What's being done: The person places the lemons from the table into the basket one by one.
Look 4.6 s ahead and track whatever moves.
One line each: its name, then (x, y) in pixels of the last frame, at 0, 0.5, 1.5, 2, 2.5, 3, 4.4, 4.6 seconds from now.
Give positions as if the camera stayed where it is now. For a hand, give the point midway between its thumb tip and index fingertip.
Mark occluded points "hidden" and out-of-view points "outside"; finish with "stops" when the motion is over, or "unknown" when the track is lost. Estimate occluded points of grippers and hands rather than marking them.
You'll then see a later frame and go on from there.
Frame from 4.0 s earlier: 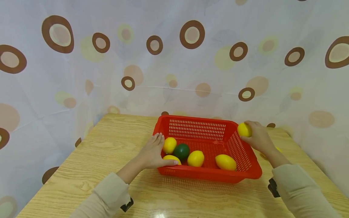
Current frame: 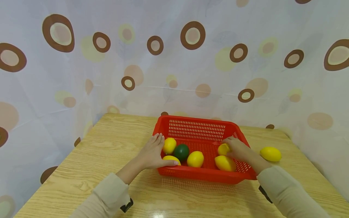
right hand: (225, 147) (225, 146) (234, 136) (241, 135) (249, 135) (252, 137) (258, 144) (259, 144)

